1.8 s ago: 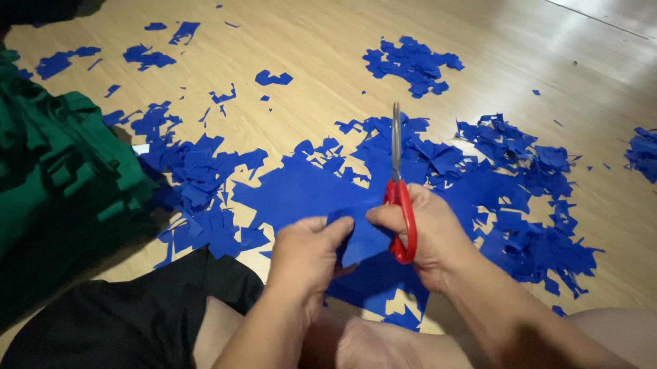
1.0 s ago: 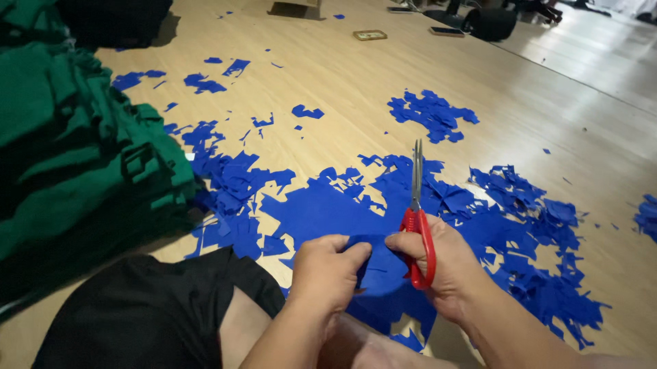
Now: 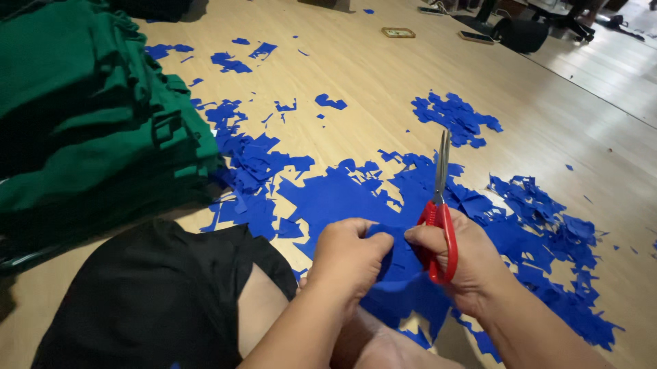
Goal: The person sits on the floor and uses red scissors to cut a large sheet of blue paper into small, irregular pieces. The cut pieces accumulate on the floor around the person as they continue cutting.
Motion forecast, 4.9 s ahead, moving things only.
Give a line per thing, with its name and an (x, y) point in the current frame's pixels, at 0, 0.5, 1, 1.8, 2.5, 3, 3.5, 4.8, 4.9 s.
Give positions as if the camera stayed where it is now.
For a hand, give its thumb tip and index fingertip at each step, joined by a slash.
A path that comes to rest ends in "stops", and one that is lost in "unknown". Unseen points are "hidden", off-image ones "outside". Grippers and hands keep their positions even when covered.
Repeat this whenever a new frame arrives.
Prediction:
red-handled scissors: (438, 209) (420, 203) (432, 205) (442, 196) (478, 190) (520, 193) (531, 180) (499, 186) (494, 187)
small blue paper piece: (395, 254) (380, 250) (391, 254) (402, 246) (430, 240) (469, 226) (476, 212) (447, 218) (443, 222)
left hand: (386, 241)/(393, 248) (362, 242)/(374, 241) (370, 245)/(384, 247) (379, 233)/(392, 234) (396, 242)/(417, 234) (434, 211)/(451, 190) (435, 201)/(453, 181) (414, 211)/(425, 191) (413, 212)/(423, 194)
right hand: (404, 234)/(425, 231) (386, 229)/(410, 227) (399, 233)/(420, 234) (407, 223)/(431, 227) (437, 217)/(447, 213) (465, 210)/(486, 211) (473, 197)/(510, 209) (458, 209)/(469, 206) (449, 209)/(469, 209)

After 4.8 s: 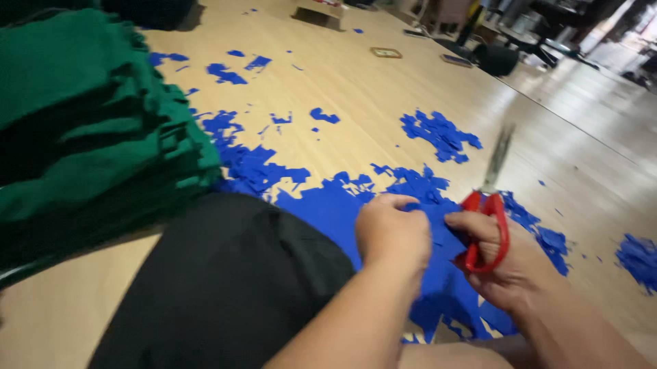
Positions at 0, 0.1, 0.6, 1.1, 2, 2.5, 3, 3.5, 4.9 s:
red-handled scissors: (486, 200) (482, 200) (467, 186) (489, 186) (460, 191) (460, 190) (465, 189) (453, 193) (440, 206)
small blue paper piece: (439, 229) (436, 232) (428, 228) (421, 202) (423, 212) (423, 211) (413, 192) (418, 206) (385, 178)
left hand: (410, 222)/(420, 203) (409, 223)/(418, 206) (423, 213)/(425, 200) (412, 190)/(409, 189) (409, 194)/(413, 197) (426, 187)/(414, 200) (407, 183)/(404, 184) (415, 202)/(408, 203) (382, 180)/(368, 183)
right hand: (449, 220)/(459, 218) (441, 220)/(459, 221) (431, 215)/(458, 216) (456, 198)/(451, 205) (429, 206)/(431, 202) (430, 208)/(433, 203) (435, 200)/(438, 203) (423, 213)/(439, 211) (415, 223)/(437, 231)

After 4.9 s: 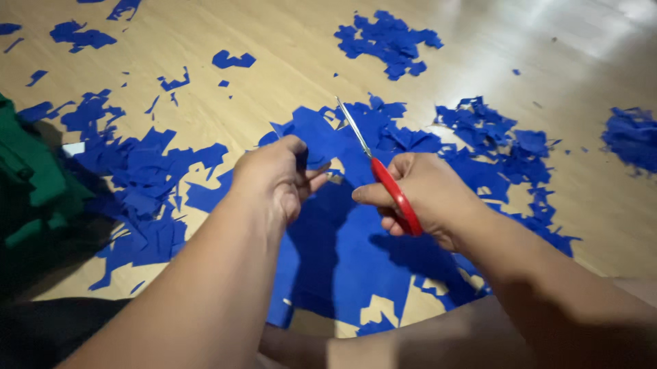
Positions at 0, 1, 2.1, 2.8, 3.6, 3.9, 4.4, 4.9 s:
red-handled scissors: (378, 168) (362, 224) (359, 224) (360, 221) stops
small blue paper piece: (312, 137) (292, 152) (298, 149) (300, 145) stops
left hand: (305, 145)/(296, 147) (284, 160)/(272, 160) (291, 160)/(277, 158) (292, 155)/(276, 152) (292, 154)/(275, 149) (291, 154)/(276, 149) (294, 154)/(275, 148) (298, 154)/(276, 150)
right hand: (351, 199)/(381, 201) (337, 243)/(345, 232) (337, 248)/(342, 234) (338, 242)/(341, 230) stops

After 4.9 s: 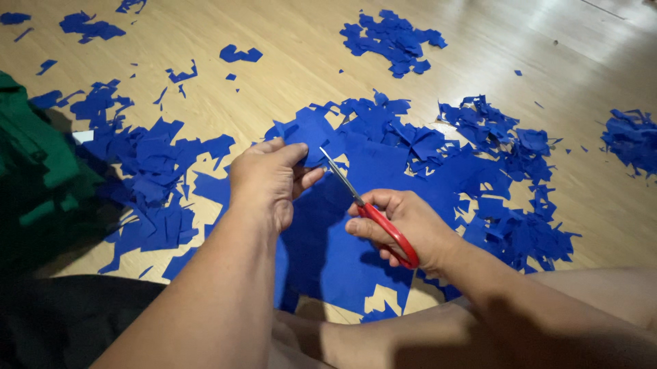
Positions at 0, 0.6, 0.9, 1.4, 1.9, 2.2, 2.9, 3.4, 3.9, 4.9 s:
red-handled scissors: (366, 208) (365, 212) (392, 179) (402, 177) (379, 200) (384, 186) (375, 193) stops
small blue paper piece: (313, 136) (310, 138) (342, 162) (372, 185) (359, 220) (347, 190) (324, 149) (335, 157) (338, 156) (341, 154)
left hand: (308, 144)/(285, 141) (304, 146)/(283, 145) (328, 167)/(315, 164) (370, 202)/(363, 202) (360, 237)/(345, 212) (346, 198)/(328, 187) (331, 156)/(313, 157) (345, 170)/(326, 166) (351, 165)/(332, 166) (360, 162)/(344, 163)
right hand: (344, 228)/(348, 217) (344, 230)/(348, 221) (368, 184)/(371, 178) (369, 201)/(385, 180) (362, 232)/(358, 200) (359, 200)/(367, 193) (356, 198)/(354, 205) (356, 198)/(356, 211) (352, 197)/(358, 209) (349, 196)/(359, 209)

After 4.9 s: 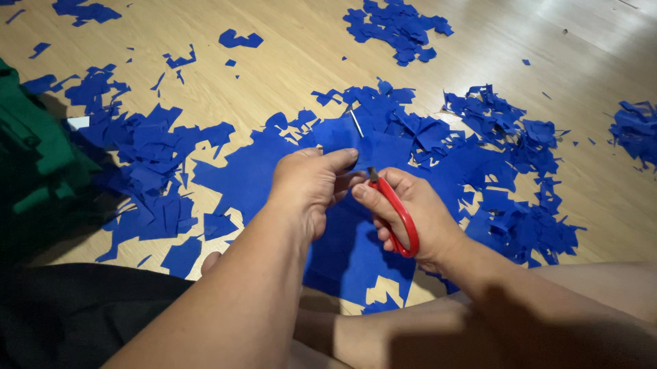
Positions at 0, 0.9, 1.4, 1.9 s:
red-handled scissors: (378, 183) (391, 172) (419, 157) (414, 158)
small blue paper piece: (344, 144) (362, 203) (376, 180) (373, 177)
left hand: (363, 151)/(347, 153) (366, 217)/(356, 179) (377, 188)/(365, 188) (366, 183)/(359, 187)
right hand: (352, 187)/(362, 200) (366, 202)/(371, 179) (384, 179)/(396, 158) (378, 184)/(393, 161)

